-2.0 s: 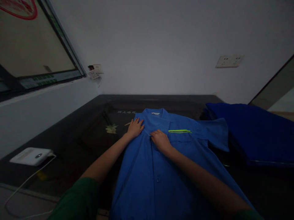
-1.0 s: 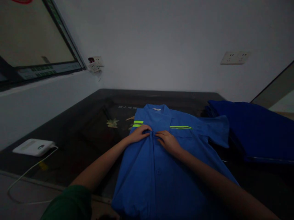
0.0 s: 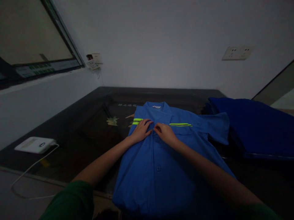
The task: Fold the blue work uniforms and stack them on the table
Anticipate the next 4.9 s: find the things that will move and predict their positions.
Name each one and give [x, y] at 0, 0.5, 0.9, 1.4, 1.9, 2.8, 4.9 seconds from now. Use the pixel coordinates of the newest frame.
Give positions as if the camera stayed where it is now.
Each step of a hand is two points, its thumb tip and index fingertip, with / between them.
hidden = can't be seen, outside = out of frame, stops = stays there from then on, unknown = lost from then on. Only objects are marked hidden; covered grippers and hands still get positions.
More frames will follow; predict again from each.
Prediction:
light blue work shirt with neon stripes: [163, 153] [162, 153] [163, 152] [163, 152] [163, 152] [162, 153] [174, 163]
left hand: [151, 130]/[153, 123] [146, 114]/[144, 109] unknown
right hand: [154, 130]/[153, 129] [153, 131]/[151, 129] [153, 132]/[153, 129] [146, 126]/[147, 125] [146, 126]/[150, 128] [156, 138]/[151, 134] outside/[229, 209]

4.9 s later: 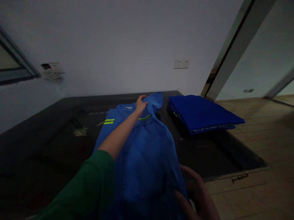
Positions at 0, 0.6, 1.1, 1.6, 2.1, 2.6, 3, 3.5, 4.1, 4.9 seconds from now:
light blue work shirt with neon stripes: [138, 152] [123, 156] [122, 157] [121, 151] [124, 148] [129, 148] [125, 148] stops
left hand: [146, 103]/[147, 97] [116, 120]/[118, 115] [121, 132]/[125, 126] [124, 158]/[130, 152] [154, 185]/[162, 174] unknown
right hand: [170, 192]/[169, 167] [128, 219]/outside outside/[113, 217] [141, 130]/[140, 131] [139, 108]/[139, 107] [139, 106]/[139, 105] [131, 125]/[130, 130] [130, 124]/[126, 127] [126, 126]/[123, 125] [125, 127]/[127, 126]

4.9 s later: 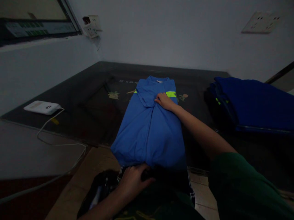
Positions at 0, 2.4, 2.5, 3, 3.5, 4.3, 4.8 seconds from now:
light blue work shirt with neon stripes: [152, 121] [151, 126] stops
left hand: [151, 180]/[149, 172] [147, 177]/[156, 174] [151, 183]/[155, 178] [136, 175]/[135, 175] [136, 161]/[137, 162] unknown
right hand: [154, 100]/[155, 100] [155, 100]/[156, 98] [156, 100]/[156, 99] [154, 105]/[151, 103] [146, 136]/[146, 137] [144, 163]/[140, 162] [139, 173]/[139, 169]

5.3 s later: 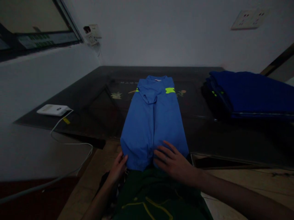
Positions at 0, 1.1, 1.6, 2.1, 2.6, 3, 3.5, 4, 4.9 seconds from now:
light blue work shirt with neon stripes: [154, 120] [156, 128] [169, 131] [177, 90] [160, 111] [159, 112] [161, 110] [160, 112] [161, 106]
left hand: [128, 154]/[129, 148] [116, 165]/[122, 157] [119, 146]/[118, 140] unknown
right hand: [159, 163]/[155, 162] [200, 174]/[193, 169] [260, 175]/[247, 168] [262, 24]/[267, 12] [177, 81]/[177, 80] [179, 86]/[176, 84] [176, 82]/[175, 77] [171, 90]/[177, 87] [176, 112]/[177, 104]

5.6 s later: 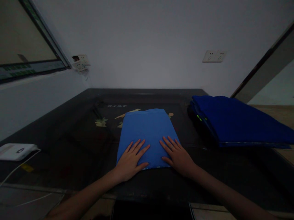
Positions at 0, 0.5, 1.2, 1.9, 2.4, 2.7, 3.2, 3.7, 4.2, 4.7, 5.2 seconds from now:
light blue work shirt with neon stripes: [147, 137] [147, 137] [148, 139] [146, 141] [155, 133] [214, 110] [235, 119] stops
left hand: [147, 163]/[150, 146] [141, 167]/[144, 148] [128, 125]/[127, 121] [132, 121]/[131, 121] unknown
right hand: [161, 158]/[159, 142] [160, 159]/[157, 143] [166, 123]/[167, 118] [174, 144]/[171, 134] [186, 137]/[182, 121] [265, 109]/[257, 95] [291, 125]/[288, 122] [286, 126]/[283, 124] [256, 117]/[249, 117] [150, 169]/[160, 174] [152, 163]/[163, 167]

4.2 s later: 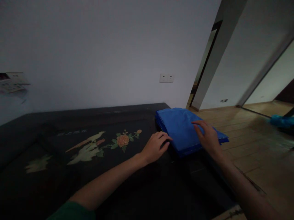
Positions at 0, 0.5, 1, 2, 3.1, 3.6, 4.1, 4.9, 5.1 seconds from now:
left hand: [169, 144]/[172, 142] outside unknown
right hand: [193, 127]/[190, 127] outside [106, 212]/[123, 210] [103, 208]/[112, 218] [243, 178]/[252, 183] [227, 173]/[236, 184] [230, 180]/[238, 183] [220, 170]/[221, 160] [219, 171]/[219, 162]

